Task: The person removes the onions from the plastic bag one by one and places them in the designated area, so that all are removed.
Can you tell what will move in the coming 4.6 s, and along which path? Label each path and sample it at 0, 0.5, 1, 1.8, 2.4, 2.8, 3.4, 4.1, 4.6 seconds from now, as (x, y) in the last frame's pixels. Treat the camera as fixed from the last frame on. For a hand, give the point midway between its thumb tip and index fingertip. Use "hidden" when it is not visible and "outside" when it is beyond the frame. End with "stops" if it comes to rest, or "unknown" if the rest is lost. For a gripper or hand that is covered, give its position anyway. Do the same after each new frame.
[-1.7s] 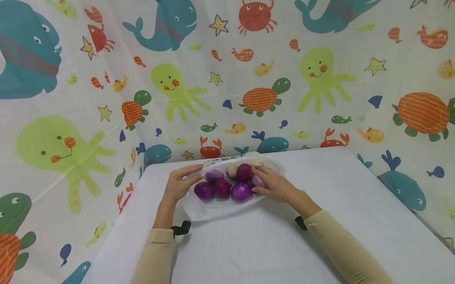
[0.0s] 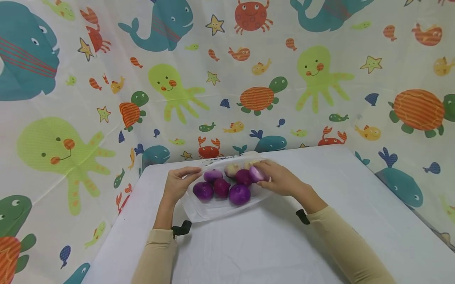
pale lilac onion: (257, 174) (270, 156) (290, 144) (332, 153) (355, 160) stops
right hand: (252, 175) (265, 155) (286, 142) (330, 149) (355, 157) unknown

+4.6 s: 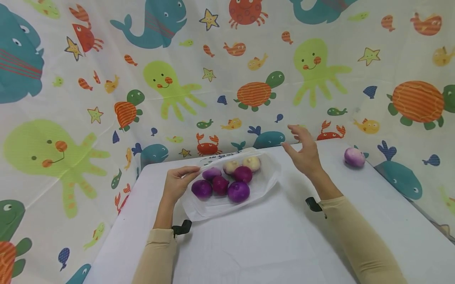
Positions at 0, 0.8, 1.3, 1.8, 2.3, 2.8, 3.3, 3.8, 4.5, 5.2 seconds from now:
large purple onion: (239, 192) (239, 192) (239, 192) (238, 192) (239, 192) (239, 193) (240, 194) (245, 176) (265, 149) (282, 141)
right hand: (282, 134) (244, 163) (233, 184) (232, 191) (235, 196) (235, 195) (234, 196) (239, 177) (260, 151) (277, 140)

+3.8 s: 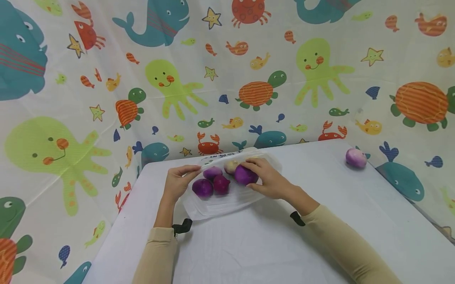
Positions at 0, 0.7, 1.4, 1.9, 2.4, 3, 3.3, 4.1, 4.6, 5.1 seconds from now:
large purple onion: (246, 175) (267, 149) (284, 141) (295, 140) (310, 140) (323, 144) (326, 149) (330, 156) (329, 160) (330, 160)
right hand: (240, 176) (261, 150) (279, 140) (290, 138) (305, 138) (319, 142) (323, 147) (330, 153) (326, 158) (329, 157)

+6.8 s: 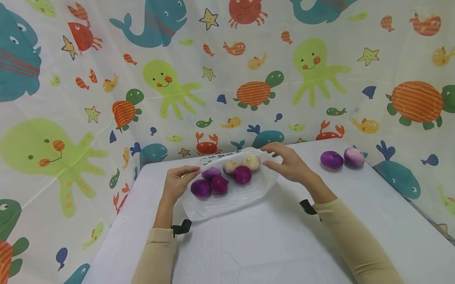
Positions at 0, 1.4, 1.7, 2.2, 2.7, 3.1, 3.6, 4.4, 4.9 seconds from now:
magenta red onion: (242, 174) (241, 174) (240, 177) (241, 179) (241, 171) (245, 161) (259, 150) (281, 145) (293, 150)
right hand: (258, 158) (236, 175) (234, 176) (235, 180) (234, 172) (239, 162) (253, 150) (275, 144) (287, 149)

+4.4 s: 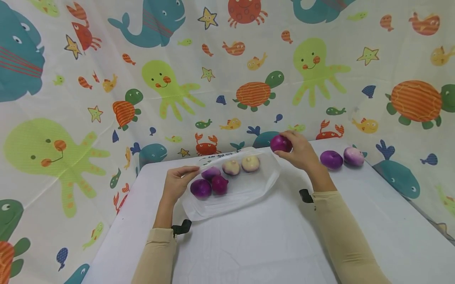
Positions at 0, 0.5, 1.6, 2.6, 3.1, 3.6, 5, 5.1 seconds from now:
magenta red onion: (281, 145) (293, 150) (306, 160) (309, 161) (312, 161) stops
right hand: (274, 143) (286, 148) (302, 158) (307, 158) (290, 148) (280, 143) (254, 156) (252, 158)

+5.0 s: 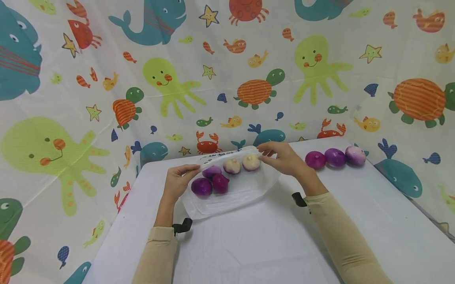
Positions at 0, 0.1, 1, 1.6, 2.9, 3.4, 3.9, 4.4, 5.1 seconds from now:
cream white onion: (251, 163) (251, 163) (251, 163) (251, 163) (249, 164) (248, 164) (246, 165) (246, 165) (245, 174)
right hand: (255, 155) (253, 157) (244, 171) (242, 173) (245, 173) (242, 170) (241, 167) (240, 168) (240, 175)

